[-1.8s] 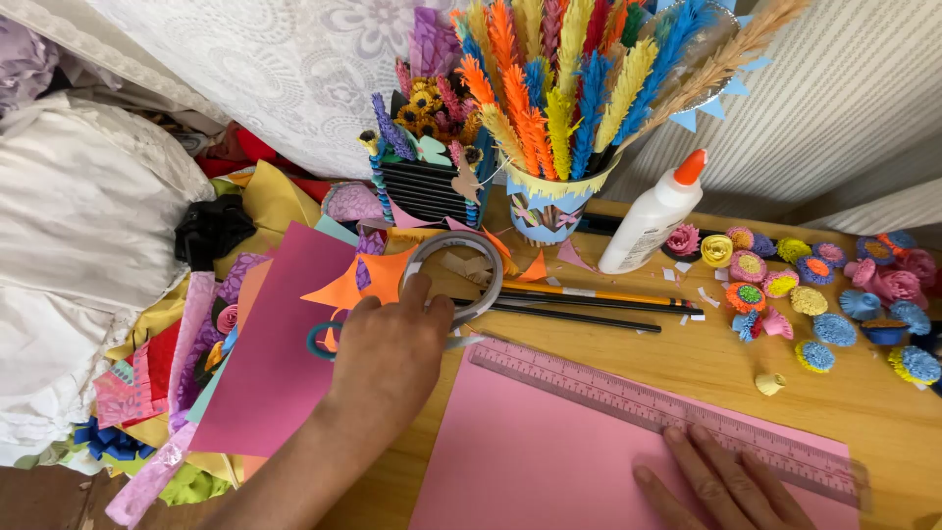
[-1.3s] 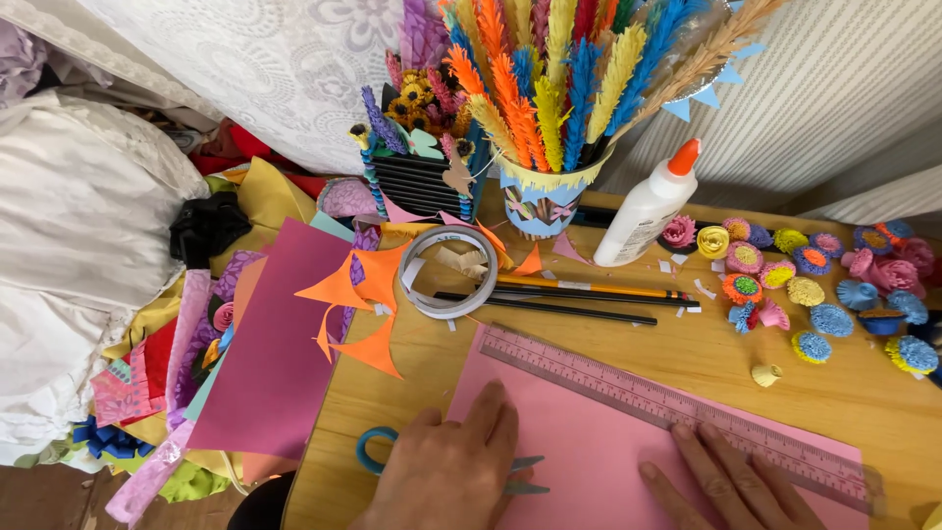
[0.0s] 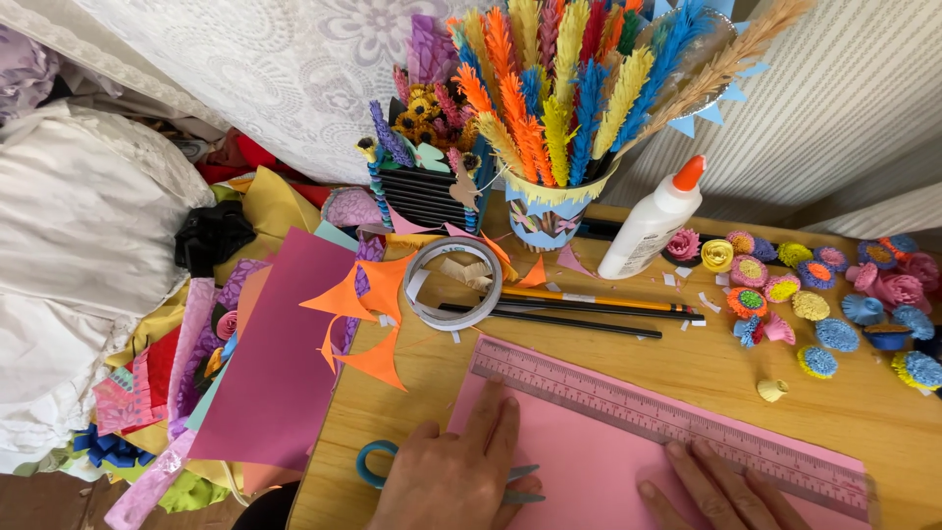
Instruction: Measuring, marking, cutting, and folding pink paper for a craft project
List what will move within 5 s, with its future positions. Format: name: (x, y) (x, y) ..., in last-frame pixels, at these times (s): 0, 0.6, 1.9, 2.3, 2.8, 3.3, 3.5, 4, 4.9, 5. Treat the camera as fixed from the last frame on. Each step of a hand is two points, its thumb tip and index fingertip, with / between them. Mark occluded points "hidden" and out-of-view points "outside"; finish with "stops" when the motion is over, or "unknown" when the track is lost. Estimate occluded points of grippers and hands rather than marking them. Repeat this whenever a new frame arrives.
clear plastic ruler: (662, 421) (652, 418) (626, 414) (635, 417) (651, 417) (649, 416) (644, 415) stops
left hand: (541, 476)/(508, 398) (540, 485)/(507, 394) (504, 485)/(482, 380) (523, 487)/(492, 382) (539, 477)/(504, 387) (538, 477)/(505, 386) (532, 476)/(505, 382) (523, 482)/(496, 383) (529, 480)/(506, 386) (528, 487)/(505, 393)
right hand: (686, 511)/(645, 475) outside/(643, 478) outside/(664, 480) outside/(663, 479) outside/(666, 477) (703, 529)/(666, 475) outside/(666, 477) outside/(663, 477) outside/(667, 483) outside/(674, 474)

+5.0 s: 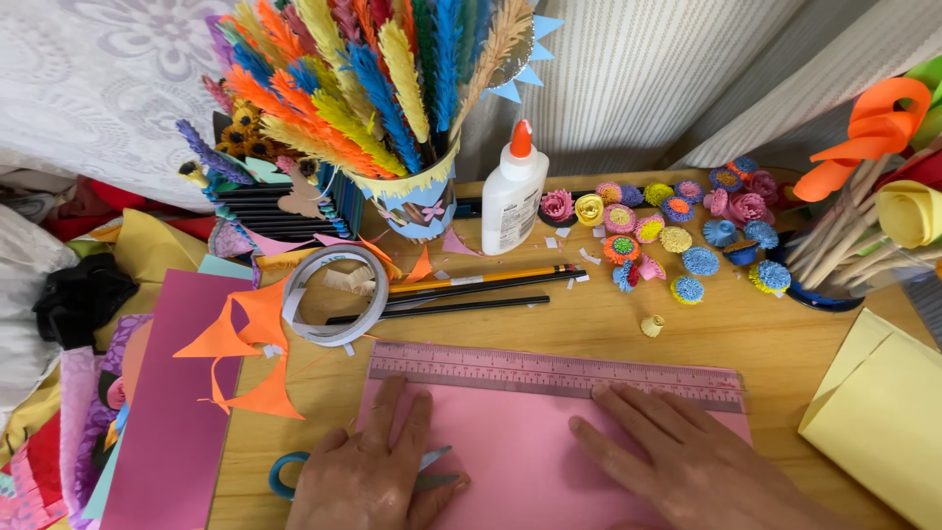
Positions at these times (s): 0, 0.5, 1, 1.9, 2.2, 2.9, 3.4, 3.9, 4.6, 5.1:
yellow pencil: (480, 277) (480, 277) (480, 277) (480, 277) (480, 277) (494, 279) (367, 439) (336, 462) (344, 453) (341, 427)
left hand: (458, 478)/(418, 392) (481, 491)/(429, 479) (474, 481)/(417, 390) (470, 480)/(416, 390) (446, 433)/(414, 413) (438, 267)/(449, 286) (382, 377)/(404, 356) (382, 429)/(365, 419) (387, 426)/(369, 406) (380, 424)/(373, 400)
right hand: (639, 485)/(580, 429) (585, 490)/(579, 399) (588, 489)/(581, 402) (605, 442)/(577, 407) (630, 405)/(588, 409) (606, 392)/(568, 391) (610, 395)/(566, 390) (613, 393)/(560, 379) (644, 385)/(581, 375) (618, 438)/(586, 392)

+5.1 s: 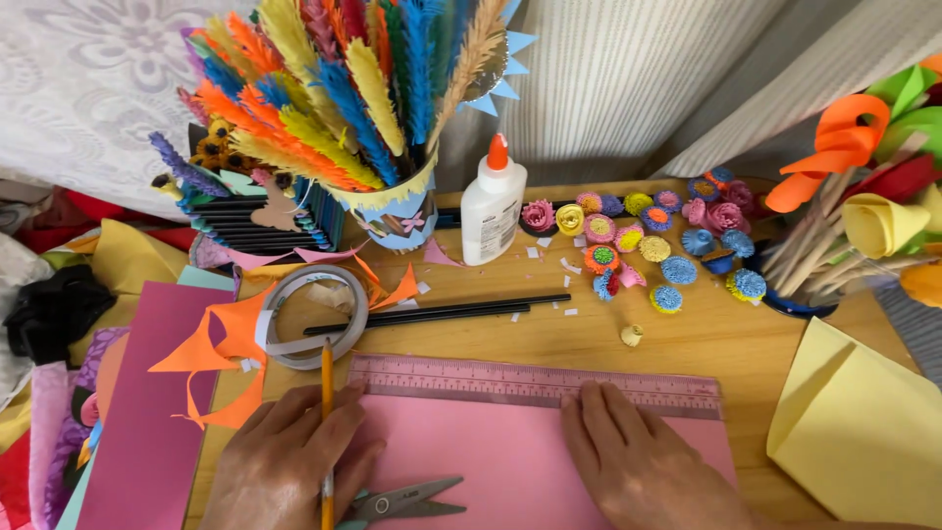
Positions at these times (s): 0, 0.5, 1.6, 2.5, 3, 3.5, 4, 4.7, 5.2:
yellow pencil: (327, 439) (328, 442) (329, 460) (647, 473) (659, 460) (666, 455) (644, 448) (449, 406) (269, 393)
left hand: (367, 435)/(359, 411) (366, 437)/(358, 416) (374, 428)/(355, 428) (691, 473)/(714, 460) (698, 462)/(720, 446) (705, 457)/(727, 447) (669, 448)/(686, 448) (491, 416)/(507, 421) (351, 400)/(358, 410)
right hand: (604, 444)/(572, 399) (610, 449)/(571, 398) (602, 334)/(487, 382) (561, 369)/(503, 380) (559, 372)/(504, 379) (570, 373)/(511, 382) (560, 381)/(509, 384) (563, 365)/(507, 389) (596, 332)/(512, 383)

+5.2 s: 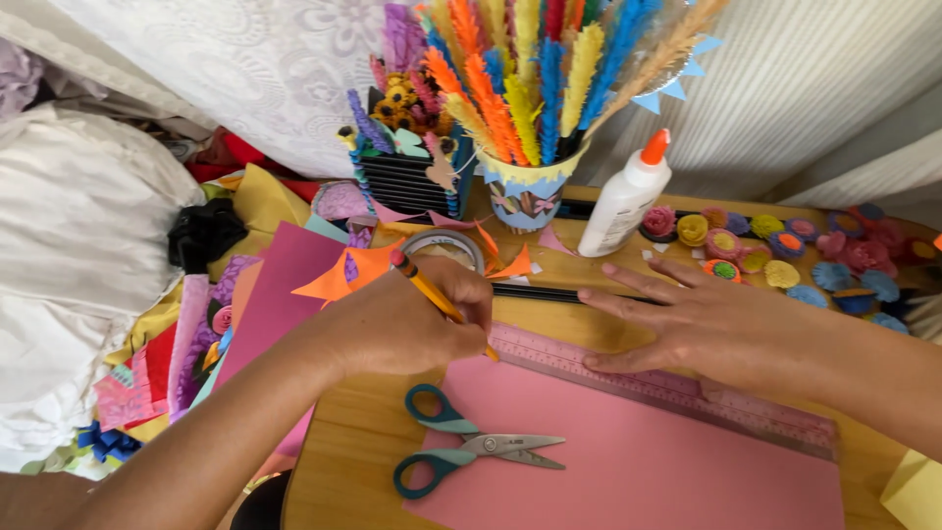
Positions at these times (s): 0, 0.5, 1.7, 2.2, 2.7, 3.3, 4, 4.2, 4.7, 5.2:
teal-handled scissors: (474, 445) (474, 445) (474, 445) (474, 445) (474, 445) (474, 445) (474, 445) (474, 445) (500, 408) (492, 431)
light pink paper sheet: (630, 449) (630, 449) (630, 449) (630, 449) (721, 427) outside outside outside (931, 367) outside
clear plastic ruler: (648, 386) (648, 386) (653, 382) (644, 381) (653, 388) (619, 363) (586, 338) (578, 331) stops
yellow pencil: (443, 303) (382, 291) (551, 359) stops
left hand: (472, 340)/(476, 350) (423, 323)/(429, 338) (586, 393)/(577, 371) (616, 407)/(612, 378) (633, 418)/(620, 390) (729, 336)/(740, 285) (661, 323)/(665, 298) (497, 405)/(501, 391) (461, 424)/(454, 418) (454, 432)/(440, 419)

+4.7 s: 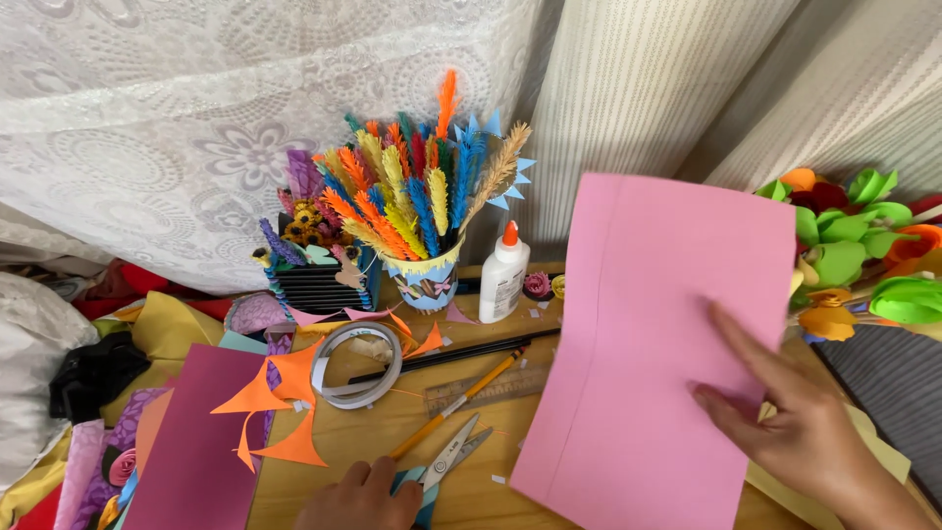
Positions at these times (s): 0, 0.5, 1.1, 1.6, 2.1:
teal-handled scissors: (434, 473) (431, 497) (518, 401) (517, 389) (489, 380)
light pink paper sheet: (665, 346) (692, 333) (796, 297) (773, 302) (753, 316)
left hand: (403, 506)/(396, 501) (398, 516)/(382, 506) (481, 462)/(505, 417) (510, 477)/(536, 401) (507, 463)/(534, 395)
right hand: (704, 400)/(724, 310) (730, 379)/(762, 311) (889, 376)/(903, 367) (870, 384)/(880, 355) (856, 395)/(856, 387)

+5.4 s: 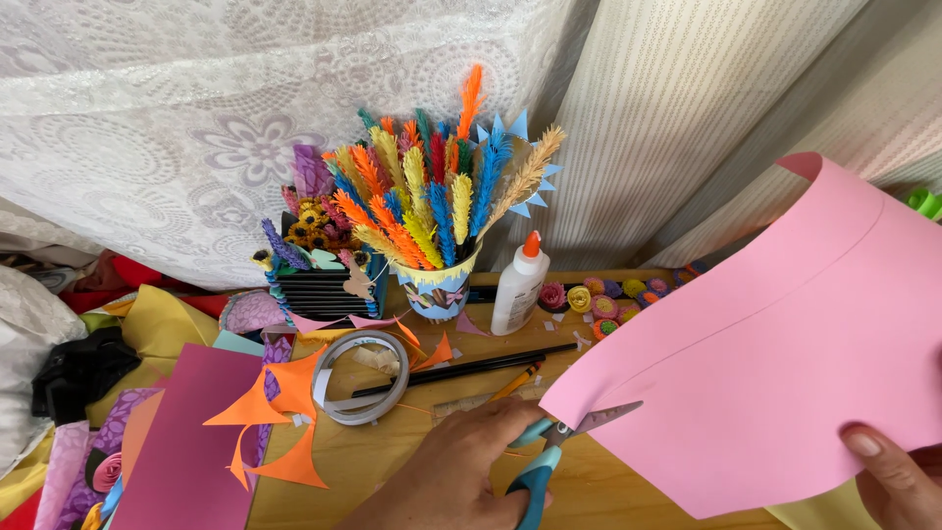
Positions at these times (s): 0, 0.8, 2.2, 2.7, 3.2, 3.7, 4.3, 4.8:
teal-handled scissors: (553, 437) (555, 441) (559, 456) (575, 451) (573, 456) (568, 465) (578, 454) (577, 456)
light pink paper sheet: (773, 350) (779, 354) (771, 351) (755, 370) (754, 370) (755, 369) (742, 364) (744, 367)
left hand: (542, 500)/(563, 427) (542, 498)/(559, 445) (535, 503)/(542, 472) (539, 510)/(579, 422) (540, 505)/(573, 457) (537, 502)/(555, 472) (528, 515)/(577, 438) (524, 517)/(547, 473)
right hand: (858, 427)/(935, 343) (862, 428)/outside (844, 442)/(940, 365) (814, 450)/(914, 367) (809, 453)/(908, 370) (808, 451)/(909, 370) (775, 459)/(862, 376) (777, 460)/(865, 379)

